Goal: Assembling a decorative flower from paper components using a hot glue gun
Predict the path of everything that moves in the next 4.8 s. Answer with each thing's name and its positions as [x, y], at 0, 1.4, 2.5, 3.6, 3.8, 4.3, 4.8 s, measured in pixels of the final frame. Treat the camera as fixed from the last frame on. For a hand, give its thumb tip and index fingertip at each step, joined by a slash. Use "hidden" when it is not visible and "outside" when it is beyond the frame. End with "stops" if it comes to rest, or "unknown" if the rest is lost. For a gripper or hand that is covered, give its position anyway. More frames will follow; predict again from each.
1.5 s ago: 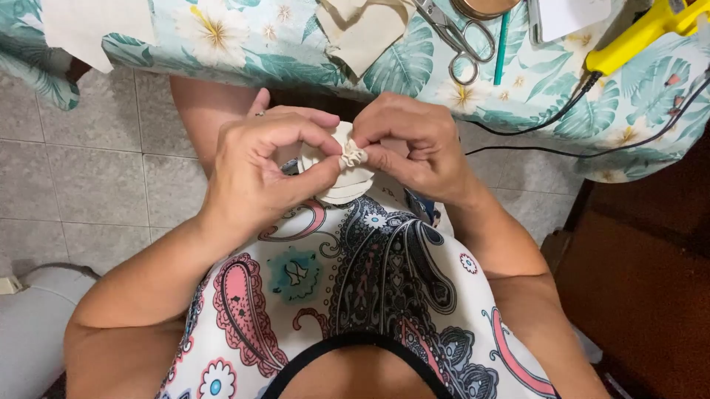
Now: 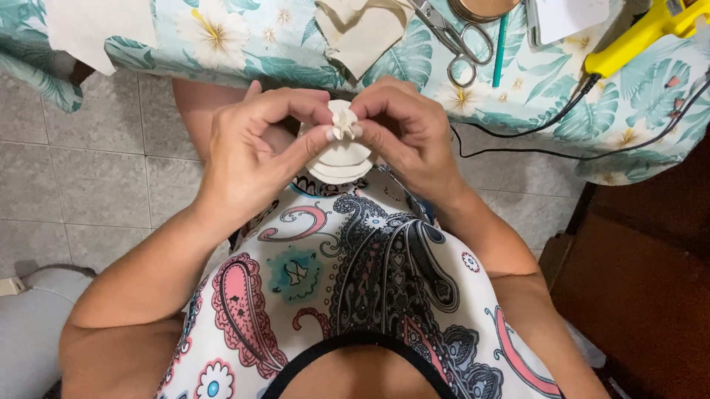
cream paper flower with round layers on a stick: [341, 142] [348, 126] [313, 118] [323, 91] [326, 92] stops
yellow hot glue gun: [647, 33] [647, 33] [647, 33] [413, 152] [406, 149] [413, 145] [409, 152]
left hand: [335, 140]/[327, 126] [314, 112]/[314, 85] [308, 138]/[304, 89] [327, 103]/[309, 105] [334, 103]/[310, 107] [332, 104]/[313, 106] [335, 105]/[319, 107]
right hand: [350, 128]/[350, 123] [362, 115]/[364, 110] [632, 38]/[700, 50] [392, 180]/[396, 161] [383, 177]/[388, 160] [388, 179]/[395, 166] [385, 180]/[390, 166]

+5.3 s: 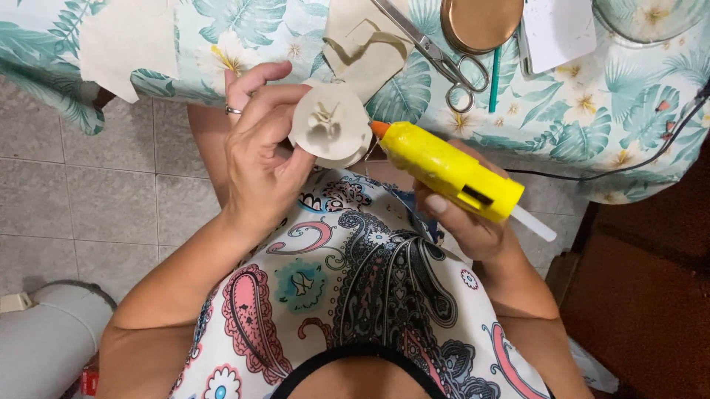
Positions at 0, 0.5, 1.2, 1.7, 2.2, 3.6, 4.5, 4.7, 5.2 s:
cream paper flower with round layers on a stick: [331, 126] [337, 139] [337, 130] [337, 135] [338, 133] [330, 133] [333, 100] [348, 105] [356, 126]
yellow hot glue gun: [450, 172] [428, 164] [420, 171] [429, 165] [424, 170] [674, 24] [698, 43] stops
left hand: [330, 133]/[325, 122] [341, 142]/[346, 128] [336, 139]/[336, 129] [342, 141]/[337, 129] [338, 143]/[338, 130] [329, 147]/[325, 116] [322, 119]/[330, 83] [331, 130]/[337, 81] [351, 150]/[354, 112]
right hand: [431, 201]/[423, 167] [417, 195]/[409, 184] [407, 202]/[411, 200] [414, 198]/[412, 195] [411, 201]/[414, 205] [620, 45]/[674, 49] [571, 98]/[567, 106] [392, 145]/[422, 127] [376, 123]/[375, 122]

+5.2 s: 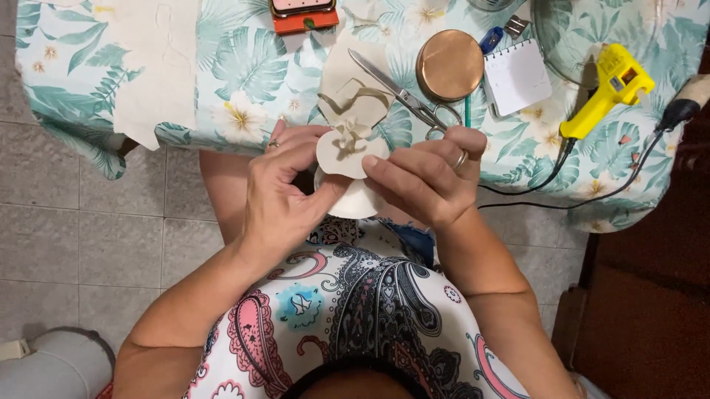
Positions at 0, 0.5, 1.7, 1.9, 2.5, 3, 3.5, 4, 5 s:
cream paper flower with round layers on a stick: [351, 161] [350, 160] [361, 121] [363, 114] [354, 117] [351, 129] [356, 131] [356, 140] [357, 145]
left hand: [347, 180]/[349, 150] [350, 181]/[347, 151] [355, 140]/[344, 120] [355, 143]/[345, 120] [342, 139]/[332, 111] [344, 135]/[336, 123] [342, 143]/[342, 125] [349, 159]/[302, 107] [342, 161]/[335, 142]
right hand: [366, 158]/[365, 158] [371, 166]/[382, 168] [374, 136]/[378, 106] [368, 131]/[377, 105] [359, 133]/[361, 117] [358, 132]/[358, 132] [376, 133]/[374, 128] [372, 133]/[374, 133] [365, 162]/[385, 172]

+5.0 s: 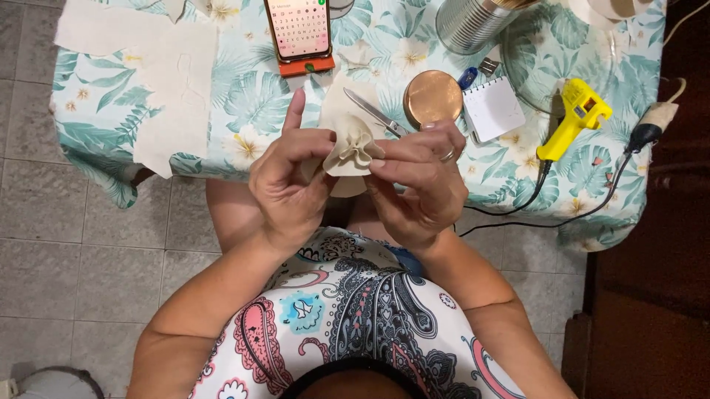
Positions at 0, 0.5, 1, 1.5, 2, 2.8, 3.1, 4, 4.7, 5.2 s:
left hand: [340, 168]/[334, 152] [356, 169]/[350, 151] [349, 168]/[331, 154] [348, 169]/[342, 148] [350, 176]/[345, 158] [330, 170]/[342, 156] [333, 172]/[340, 157] [339, 167]/[343, 145] [337, 166]/[339, 152] [358, 161]/[348, 149]
right hand: [359, 169]/[375, 173] [366, 173]/[381, 175] [374, 175]/[398, 156] [368, 164]/[379, 162] [367, 173]/[380, 175] [363, 166]/[369, 155] [368, 166]/[371, 168] [373, 153]/[375, 165] [367, 169]/[388, 141] [375, 159]/[382, 163]

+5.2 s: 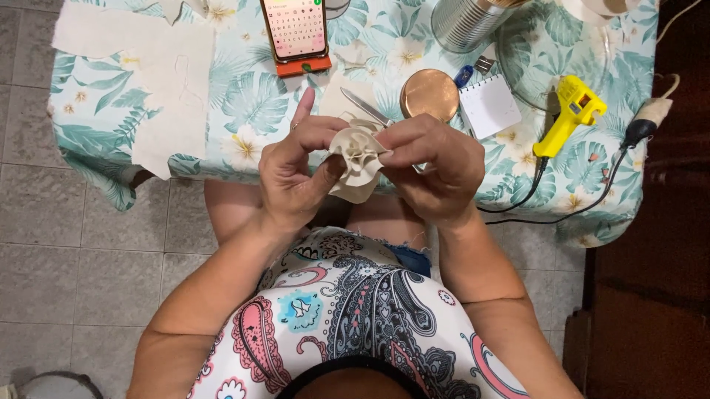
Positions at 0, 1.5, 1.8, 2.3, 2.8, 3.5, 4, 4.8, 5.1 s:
cream paper flower with round layers on a stick: [357, 158] [351, 167] [353, 170] [352, 169] [355, 170] [352, 152] [387, 144] [374, 158] [374, 162]
left hand: [355, 160]/[345, 148] [346, 169]/[350, 155] [348, 170]/[345, 160] [352, 176]/[344, 159] [348, 175]/[349, 162] [337, 159]/[334, 133] [327, 160]/[333, 152] [365, 213]/[363, 190] [356, 196]/[366, 186]
right hand: [372, 157]/[379, 162] [390, 177]/[375, 174] [373, 172]/[379, 166] [367, 169]/[373, 173] [372, 161]/[379, 172] [390, 156]/[417, 105] [368, 143]/[381, 128] [367, 163]/[368, 153] [369, 166]/[375, 160]

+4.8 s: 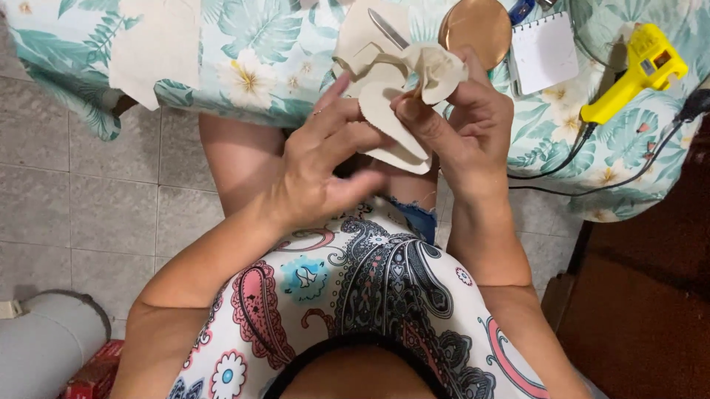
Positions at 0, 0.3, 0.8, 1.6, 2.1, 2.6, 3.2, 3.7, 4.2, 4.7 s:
cream paper flower with round layers on a stick: [406, 105] [404, 111] [382, 103] [227, 111] [234, 113] [233, 113] [235, 113] [230, 118] [223, 123] [210, 126]
left hand: [385, 173]/[387, 146] [375, 151]/[390, 141] [336, 147]/[348, 93] [241, 136]/[226, 112] [247, 139]/[228, 110] [247, 138]/[229, 108] [248, 139]/[231, 109] [238, 142]/[224, 114] [237, 148]/[220, 125] [228, 152]/[207, 127]
right hand: [398, 111]/[400, 98] [399, 115]/[407, 108] [379, 116]/[383, 85] [304, 20]/outside [305, 12]/outside [306, 8]/outside [312, 6]/outside [326, 2]/outside outside outside

